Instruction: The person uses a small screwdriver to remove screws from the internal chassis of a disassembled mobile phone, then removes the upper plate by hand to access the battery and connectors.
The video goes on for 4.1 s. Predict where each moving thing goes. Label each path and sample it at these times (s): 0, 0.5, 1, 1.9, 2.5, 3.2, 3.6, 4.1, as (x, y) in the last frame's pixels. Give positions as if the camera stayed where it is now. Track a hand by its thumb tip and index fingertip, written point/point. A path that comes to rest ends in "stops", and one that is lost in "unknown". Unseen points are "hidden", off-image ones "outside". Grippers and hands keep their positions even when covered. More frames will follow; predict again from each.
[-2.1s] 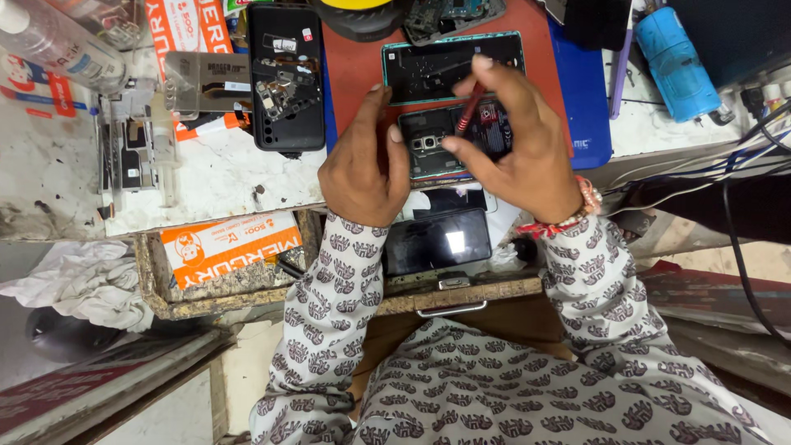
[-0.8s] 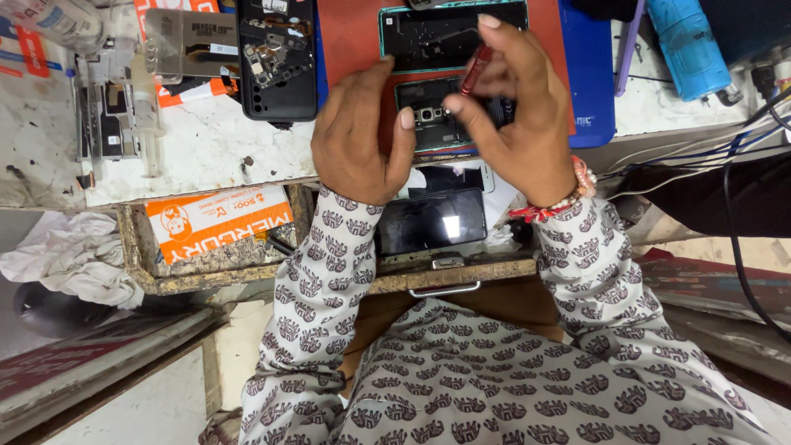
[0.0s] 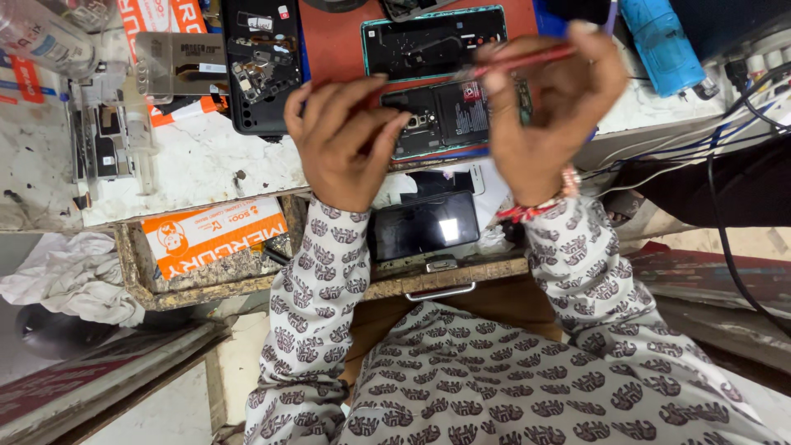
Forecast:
small red screwdriver: (519, 62) (548, 35) (536, 53) (563, 84) stops
opened teal phone with exposed battery: (452, 117) (457, 119) (457, 119) (455, 122) (456, 120) (457, 125) (472, 119) (476, 113)
left hand: (405, 121)/(394, 117) (394, 60)/(387, 51) (388, 59)/(388, 39) (434, 173)/(382, 76) (436, 174)/(384, 82) (434, 172)/(392, 82) (426, 158)/(446, 90) (439, 142)/(442, 104)
right hand: (493, 66)/(572, 26) (565, 61)/(559, 39) (554, 93)/(536, 62) (486, 176)/(445, 138) (499, 173)/(450, 142) (516, 149)/(453, 147) (526, 142)/(457, 145) (528, 137)/(458, 140)

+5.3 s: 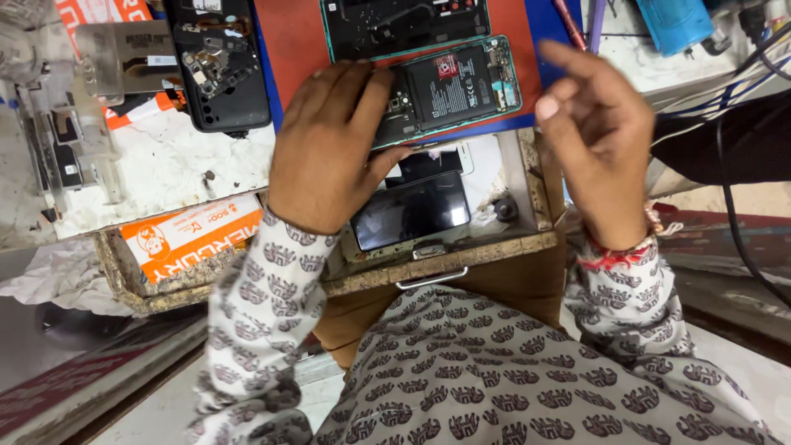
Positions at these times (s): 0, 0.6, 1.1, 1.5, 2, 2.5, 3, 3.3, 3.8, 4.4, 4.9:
opened teal phone with exposed battery: (442, 91) (420, 99) (384, 118) (400, 167) (411, 179) (406, 182) (404, 186) (405, 189) (403, 193) (413, 196) (416, 200)
black motherboard cover plate: (398, 106) (393, 111) (370, 79) (399, 106) (410, 121) (392, 127) (401, 124) (402, 129) (406, 142) (416, 84) (434, 84)
left hand: (404, 153)/(385, 66) (399, 156)/(350, 89) (298, 110)/(331, 34) (312, 108)/(378, 57) (328, 115)/(403, 76) (341, 117)/(408, 85) (355, 120)/(405, 101) (356, 122)/(405, 107) (345, 132)/(414, 100) (348, 133)/(425, 102) (361, 130)/(434, 105)
right hand: (527, 113)/(533, 57) (454, 137)/(461, 96) (416, 181)/(413, 161) (407, 283)/(406, 174) (431, 170)/(409, 101) (427, 164)/(376, 105) (451, 153)/(369, 134) (449, 155)/(371, 141) (434, 190)/(423, 92) (453, 57)/(429, 58) (463, 50)/(462, 66)

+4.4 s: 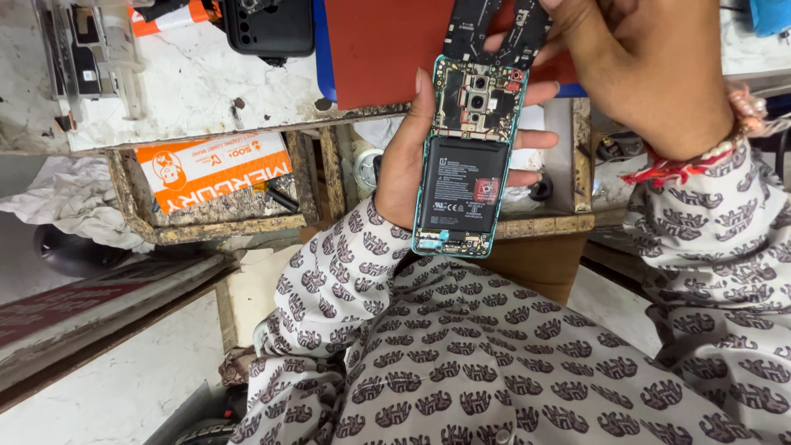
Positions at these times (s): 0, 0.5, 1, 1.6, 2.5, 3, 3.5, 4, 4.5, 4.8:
opened teal phone with exposed battery: (470, 157) (472, 162) (471, 164) (472, 161) (432, 165) (442, 164) (450, 156) (454, 147) (449, 143) (456, 145)
black motherboard cover plate: (497, 27) (511, 33) (513, 39) (511, 42) (500, 45) (492, 47) hidden hidden hidden hidden
left hand: (412, 75)/(500, 51) (428, 73)/(511, 56) (428, 75)/(509, 57) (421, 80)/(517, 74) (365, 97)/(440, 57) (364, 107)/(446, 53) (372, 104)/(466, 54) (373, 107)/(460, 108) (359, 102)/(474, 78) (371, 106)/(463, 102)
right hand: outside outside/(551, 13) (564, 3)/(548, 12) (581, 6)/(560, 19) unknown

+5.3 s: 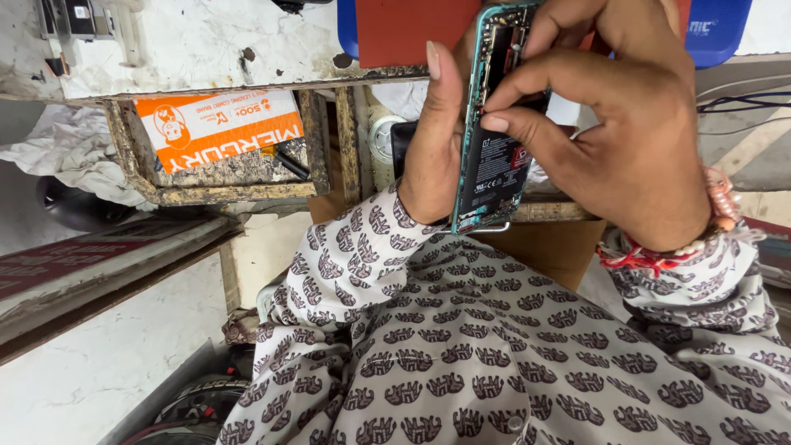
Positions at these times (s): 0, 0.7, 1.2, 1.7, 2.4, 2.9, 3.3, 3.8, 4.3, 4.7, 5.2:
opened teal phone with exposed battery: (497, 117) (504, 109) (510, 106) (509, 111) (503, 91) (500, 64) (501, 6) outside outside (499, 3) (506, 0)
left hand: (426, 57)/(515, 44) (429, 43)/(525, 58) (439, 48)/(513, 47) (439, 53)/(536, 42) (418, 69)/(541, 37) (400, 55)/(530, 10) outside outside outside (464, 77)/outside (463, 74)/outside
right hand: (493, 124)/(512, 97) (474, 140)/(487, 107) (481, 146)/(502, 115) (465, 165)/(503, 122) (485, 164)/(489, 104) (485, 149)/(475, 75) (452, 120)/(472, 25) (473, 54)/outside (497, 43)/outside (507, 69)/outside (509, 60)/outside

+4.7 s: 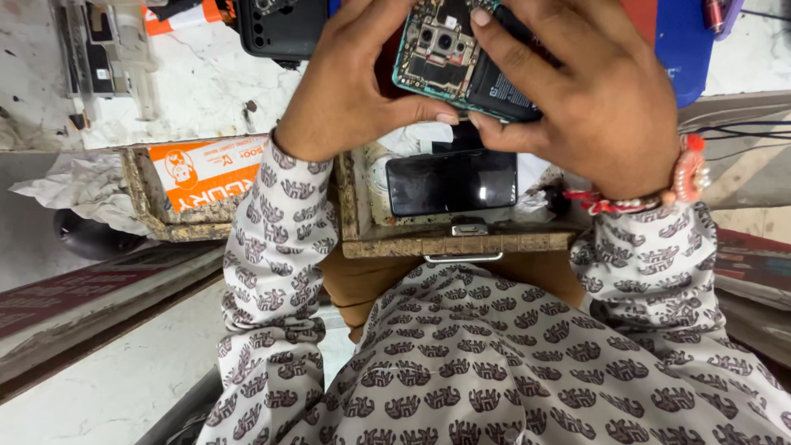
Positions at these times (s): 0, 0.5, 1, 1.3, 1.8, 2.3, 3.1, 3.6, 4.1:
left hand: (455, 125)/outside (455, 121)/(421, 8) (450, 119)/(414, 14) (454, 124)/(422, 10) (451, 118)/(423, 7) (444, 109)/(426, 26) (453, 116)/(429, 31) (440, 120)/(426, 34) (440, 120)/(425, 36)
right hand: (492, 118)/(493, 25) (494, 110)/(491, 24) (499, 107)/(511, 25) (500, 107)/(517, 23) (501, 110)/(508, 32) (505, 107)/(510, 37) (516, 113)/(506, 57) (515, 117)/(482, 99) (516, 116)/(485, 96)

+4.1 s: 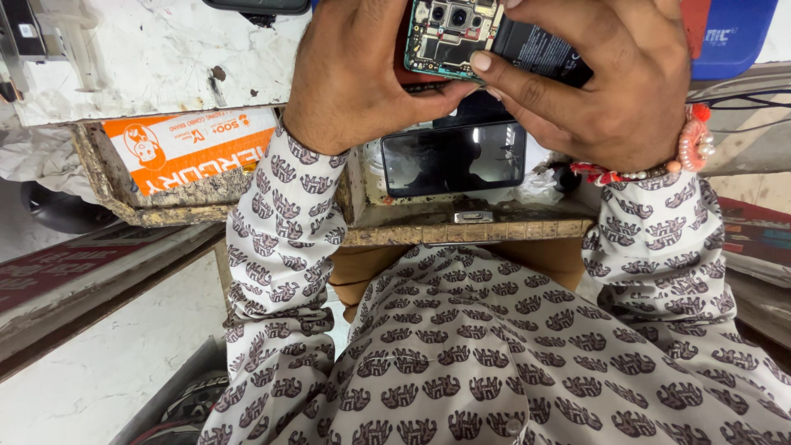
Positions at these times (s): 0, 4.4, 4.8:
opened teal phone with exposed battery: (497, 35) outside (494, 17)
left hand: (444, 93)/outside outside (318, 33)/outside
right hand: (533, 89)/(498, 66) (493, 37)/outside (462, 84)/(460, 40)

